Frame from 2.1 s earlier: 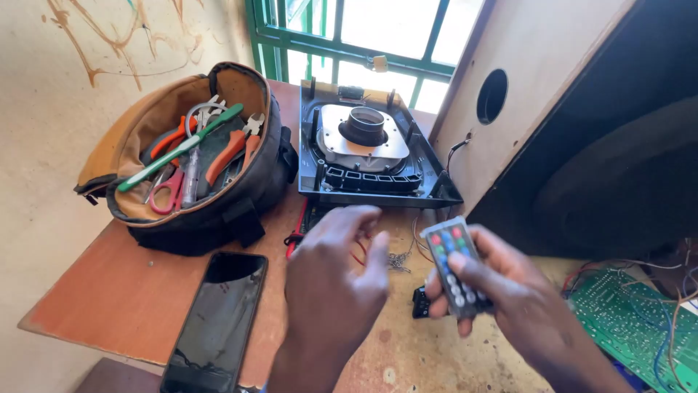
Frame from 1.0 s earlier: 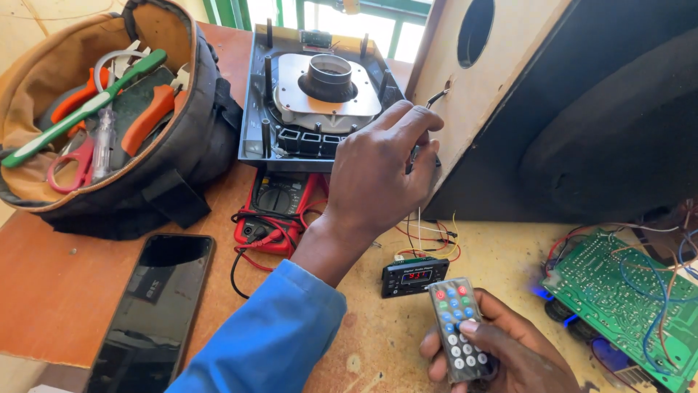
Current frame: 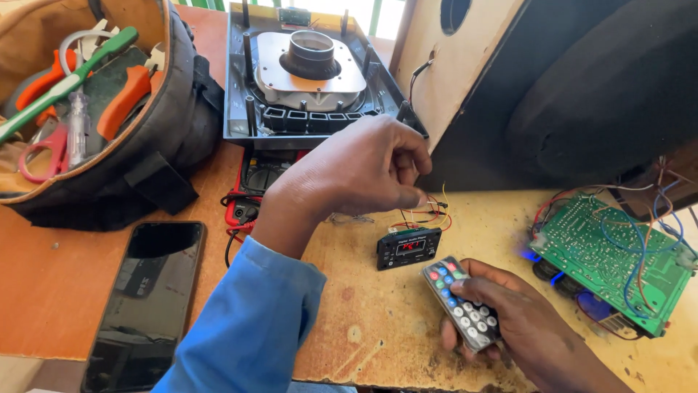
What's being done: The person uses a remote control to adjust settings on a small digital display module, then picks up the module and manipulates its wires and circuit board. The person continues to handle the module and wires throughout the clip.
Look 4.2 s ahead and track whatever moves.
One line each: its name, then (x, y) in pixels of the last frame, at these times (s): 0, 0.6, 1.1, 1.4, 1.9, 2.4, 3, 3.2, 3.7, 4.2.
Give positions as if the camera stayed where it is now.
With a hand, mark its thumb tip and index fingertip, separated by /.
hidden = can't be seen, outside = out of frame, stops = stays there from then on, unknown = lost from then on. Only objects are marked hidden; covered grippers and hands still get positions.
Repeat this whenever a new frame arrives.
small grey remote control with colored buttons: (462, 303) (455, 310) (449, 309) (451, 305) (454, 303) (453, 298) (447, 298) stops
thin white antenna wire: (404, 216) (409, 204) (412, 195) (410, 191) (409, 186) (409, 187) (410, 191) stops
left hand: (418, 200)/(419, 186) (403, 241)/(402, 198) (420, 222)/(397, 185) (413, 226)/(395, 186) (410, 215)/(395, 183) (408, 215)/(402, 182) (408, 229)/(400, 190) (409, 227)/(397, 190) (405, 231)/(398, 190) (404, 239)/(398, 189)
right hand: (457, 283)/(452, 279) (445, 290)/(436, 286) (439, 296)/(431, 291) (440, 291)/(429, 285) (442, 288)/(434, 284) (446, 284)/(433, 284) (436, 282)/(424, 279) (438, 283)/(422, 280) (435, 283)/(425, 283) (448, 274)/(432, 276)

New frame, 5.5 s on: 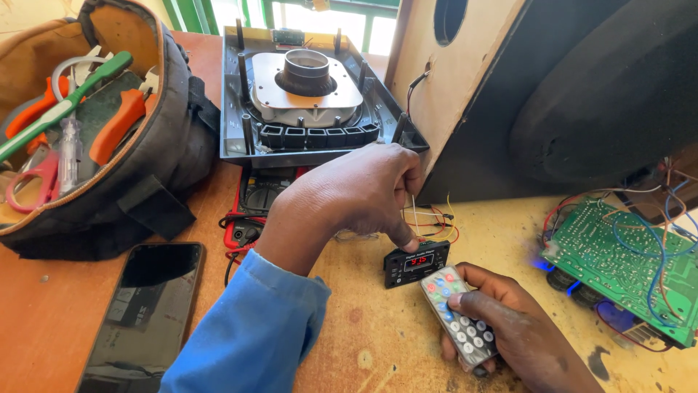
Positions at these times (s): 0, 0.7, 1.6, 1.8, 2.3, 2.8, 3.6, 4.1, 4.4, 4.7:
right hand: (451, 296)/(430, 291) (446, 323)/(429, 293) (459, 312)/(433, 298) stops

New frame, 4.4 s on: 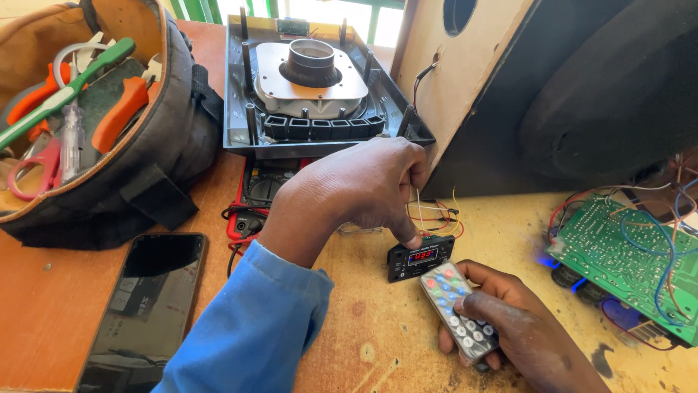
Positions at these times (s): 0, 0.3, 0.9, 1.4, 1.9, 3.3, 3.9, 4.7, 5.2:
right hand: (460, 305)/(433, 293) (460, 307)/(432, 292) (458, 306)/(432, 291) (457, 302)/(434, 292) (456, 312)/(431, 283) (457, 290)/(438, 285) stops

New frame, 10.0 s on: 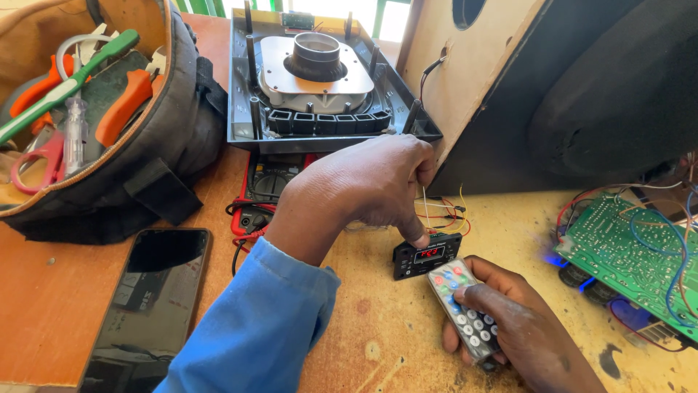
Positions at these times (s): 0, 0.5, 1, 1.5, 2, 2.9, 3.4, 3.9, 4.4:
small grey remote control with colored buttons: (466, 310) (466, 310) (465, 309) (465, 309) (466, 308) (468, 310) (475, 312) (475, 310) (478, 302)
thin white antenna wire: (424, 200) (425, 200) (424, 200) (425, 198) (425, 198) (429, 191) (433, 184) stops
left hand: (417, 252)/(413, 191) (417, 251)/(415, 192) (416, 249)/(415, 191) (415, 250)/(412, 192) (418, 249)/(412, 191) (423, 229)/(420, 181) (430, 221)/(426, 179) (434, 220)/(430, 176) (431, 226)/(427, 183)
right hand: (458, 289)/(439, 288) (460, 292)/(444, 290) (459, 289)/(440, 286) (460, 288)/(442, 287) (460, 288)/(445, 288) (445, 276)/(445, 291) (447, 289)/(449, 302) (446, 281)/(449, 297) (450, 280)/(455, 301)

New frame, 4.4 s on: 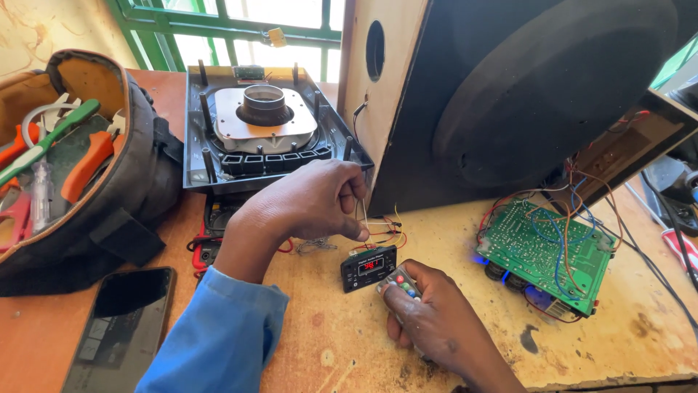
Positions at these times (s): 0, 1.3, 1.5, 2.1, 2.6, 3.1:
right hand: (385, 286)/(390, 304) (381, 301)/(389, 309) (384, 309)/(389, 311) (389, 295)/(394, 311) (385, 291)/(393, 308) (391, 298)/(411, 283)

